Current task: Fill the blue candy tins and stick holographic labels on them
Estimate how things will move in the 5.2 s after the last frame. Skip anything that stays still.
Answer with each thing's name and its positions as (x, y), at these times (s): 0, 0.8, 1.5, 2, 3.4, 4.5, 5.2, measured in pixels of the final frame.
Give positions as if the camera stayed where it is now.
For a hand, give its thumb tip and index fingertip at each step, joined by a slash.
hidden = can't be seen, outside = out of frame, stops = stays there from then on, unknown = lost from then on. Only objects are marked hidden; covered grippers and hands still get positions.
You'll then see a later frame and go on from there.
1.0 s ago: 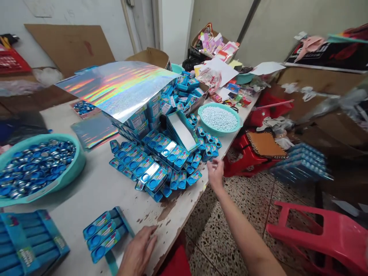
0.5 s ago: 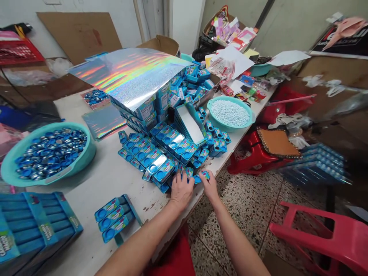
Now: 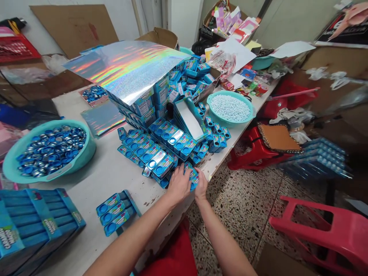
bunch of blue candy packs: (190, 178) (197, 188) (125, 241) (123, 237) (94, 254) outside outside
blue display carton with candy packs: (118, 215) (118, 215) (118, 215) (118, 215) (100, 226) (71, 270) (71, 270)
left hand: (189, 182)/(191, 169) (200, 200)/(200, 178) (128, 253)/(129, 222) (131, 251)/(133, 220) (91, 227)/(103, 214) outside unknown
right hand: (201, 172)/(195, 168) (220, 193)/(209, 183) (149, 236)/(142, 222) (148, 240)/(141, 222) (125, 218)/(132, 203) unknown

